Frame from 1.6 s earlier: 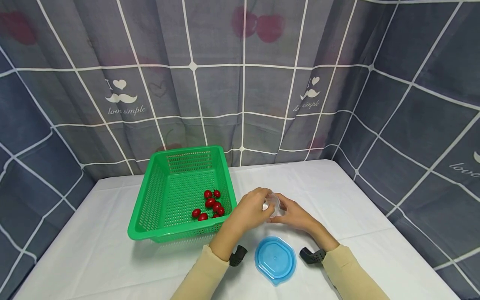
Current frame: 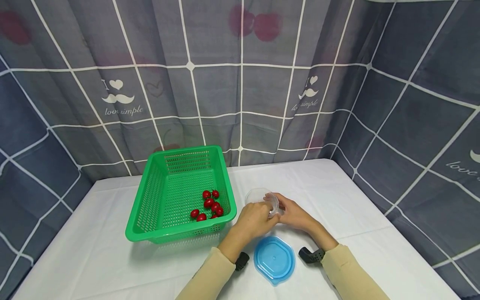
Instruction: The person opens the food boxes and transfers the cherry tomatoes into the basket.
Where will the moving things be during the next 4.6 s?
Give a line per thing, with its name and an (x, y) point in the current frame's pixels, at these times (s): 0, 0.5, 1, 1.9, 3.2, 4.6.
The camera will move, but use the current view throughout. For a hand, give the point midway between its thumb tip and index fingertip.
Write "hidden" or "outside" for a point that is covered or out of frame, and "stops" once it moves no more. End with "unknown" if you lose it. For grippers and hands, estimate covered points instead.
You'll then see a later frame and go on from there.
red cherry tomato: hidden hidden hidden (267, 209) (257, 187) (219, 172)
left hand: (272, 219) (273, 216) (269, 215) (271, 212) (259, 188) (219, 173)

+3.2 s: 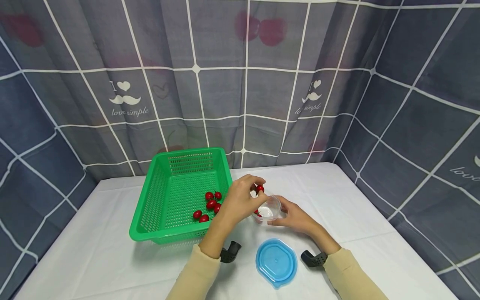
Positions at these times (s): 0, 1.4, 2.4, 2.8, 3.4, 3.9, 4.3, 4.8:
red cherry tomato: (259, 189) (222, 173) (187, 206) (171, 221) stops
left hand: (262, 190) (222, 174) (213, 172) (223, 175) (246, 185) (261, 194) (266, 201) (272, 209)

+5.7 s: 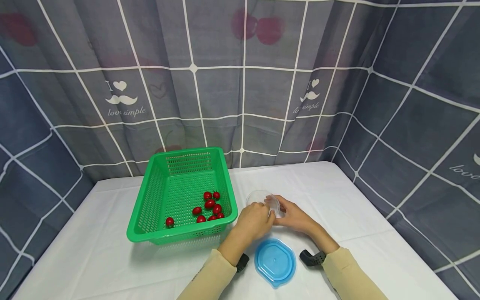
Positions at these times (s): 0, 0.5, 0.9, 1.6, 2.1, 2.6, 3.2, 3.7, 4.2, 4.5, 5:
red cherry tomato: hidden hidden hidden hidden (274, 209) (269, 198) (245, 183) (228, 183) (224, 198) hidden hidden
left hand: (269, 215) (268, 219) (270, 221) (273, 216) (275, 214) (273, 201) (247, 186) (230, 185) (225, 185) (227, 186) (247, 191)

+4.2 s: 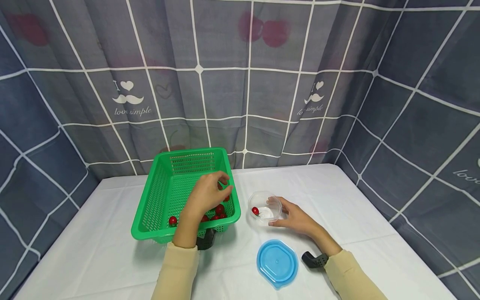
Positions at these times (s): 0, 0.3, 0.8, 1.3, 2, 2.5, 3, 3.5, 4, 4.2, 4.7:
left hand: (228, 186) (230, 186) (249, 192) (268, 204) (274, 212) (273, 213) (272, 214) stops

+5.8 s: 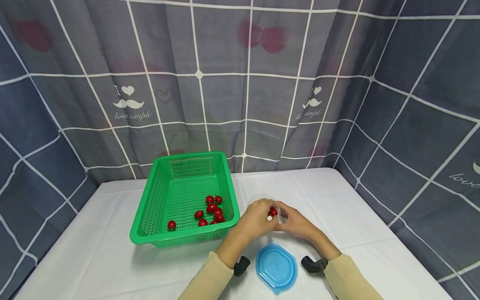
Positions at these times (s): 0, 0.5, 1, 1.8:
red cherry tomato: (273, 212) (271, 206) (258, 197) (228, 187)
left hand: (274, 218) (274, 208) (260, 198) (230, 190)

